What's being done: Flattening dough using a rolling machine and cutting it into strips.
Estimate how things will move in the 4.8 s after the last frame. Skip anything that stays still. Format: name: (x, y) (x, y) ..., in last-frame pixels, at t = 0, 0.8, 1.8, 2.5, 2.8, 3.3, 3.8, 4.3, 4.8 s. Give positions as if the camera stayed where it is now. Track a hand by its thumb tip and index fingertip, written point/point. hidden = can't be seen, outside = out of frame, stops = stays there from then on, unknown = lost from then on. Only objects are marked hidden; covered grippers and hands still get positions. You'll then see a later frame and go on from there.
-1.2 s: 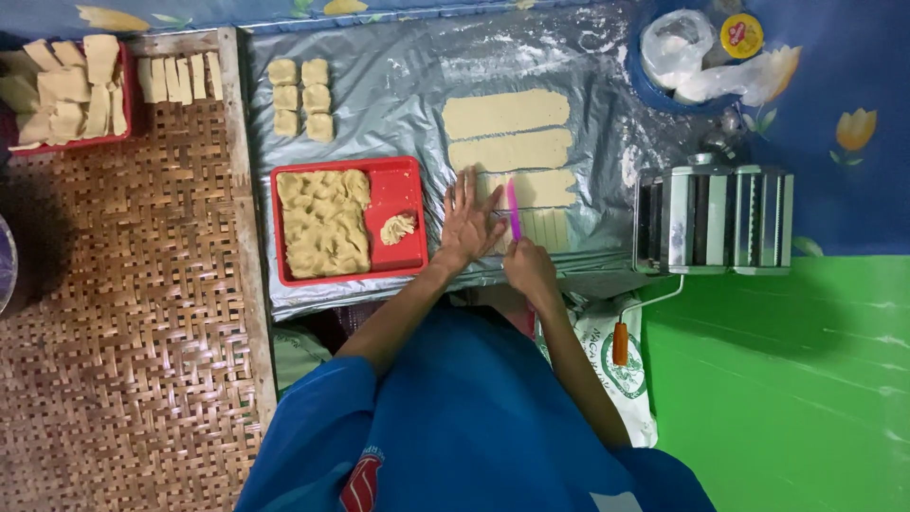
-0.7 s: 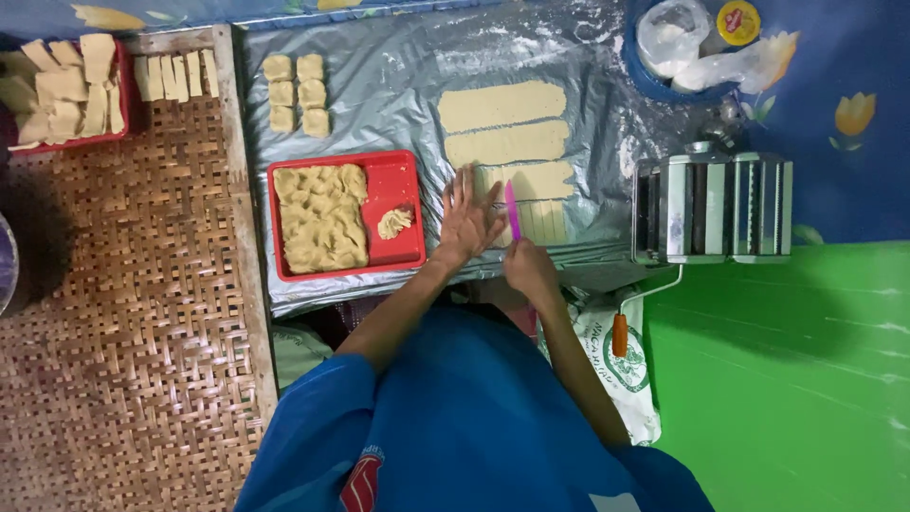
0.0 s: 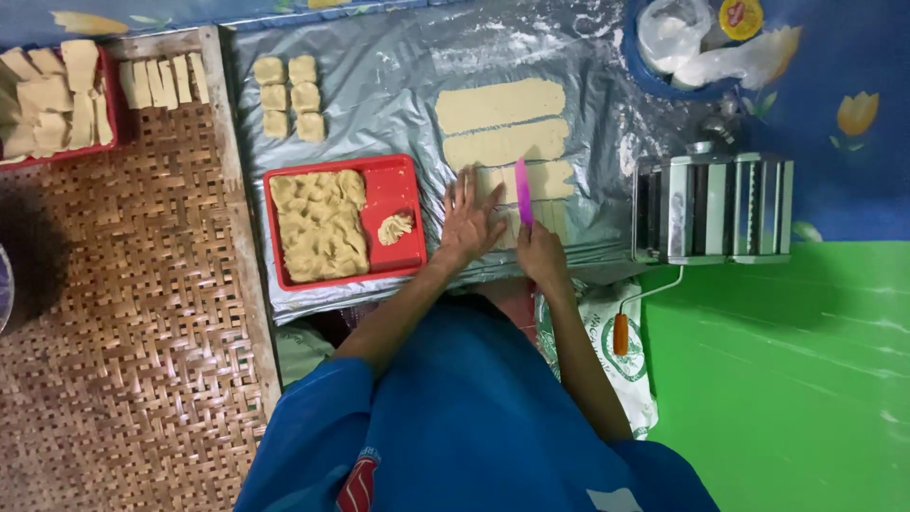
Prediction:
pink plastic knife: (523, 195) (516, 202) (519, 202) (519, 236) (512, 206) (519, 193) stops
right hand: (524, 225)/(523, 235) (517, 228)/(518, 241) (518, 232)/(520, 246) (522, 263)/(524, 276) (513, 233)/(512, 249) (517, 220)/(519, 232) (518, 221)/(517, 232) (516, 222)/(516, 232) (512, 225)/(513, 237)

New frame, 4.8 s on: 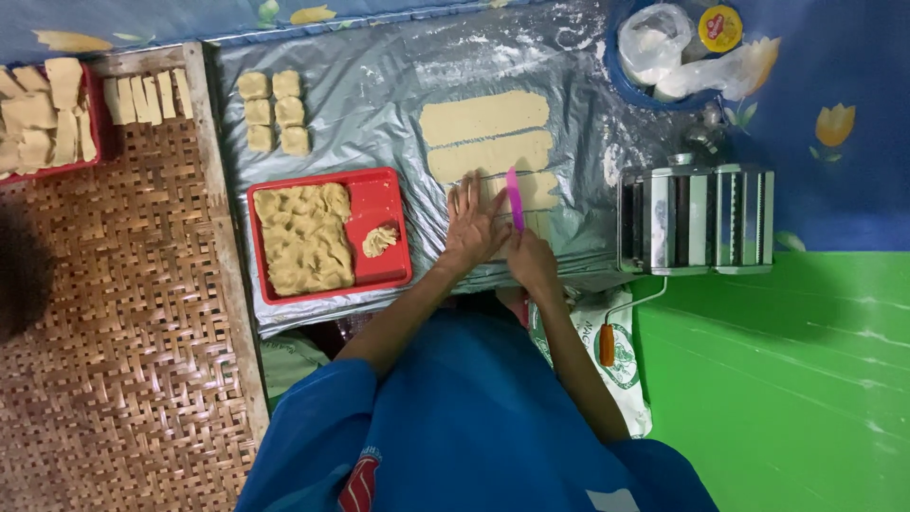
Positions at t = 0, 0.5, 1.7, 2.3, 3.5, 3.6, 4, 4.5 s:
pink plastic knife: (515, 202) (516, 216) (527, 203) (522, 203) (523, 219) (524, 226) (521, 217) (525, 200)
right hand: (514, 230)/(516, 242) (519, 242)/(520, 261) (530, 231)/(527, 246) (527, 228)/(528, 235) (523, 246)/(524, 261) (521, 254)/(524, 272) (522, 251)/(522, 262) (527, 229)/(527, 245)

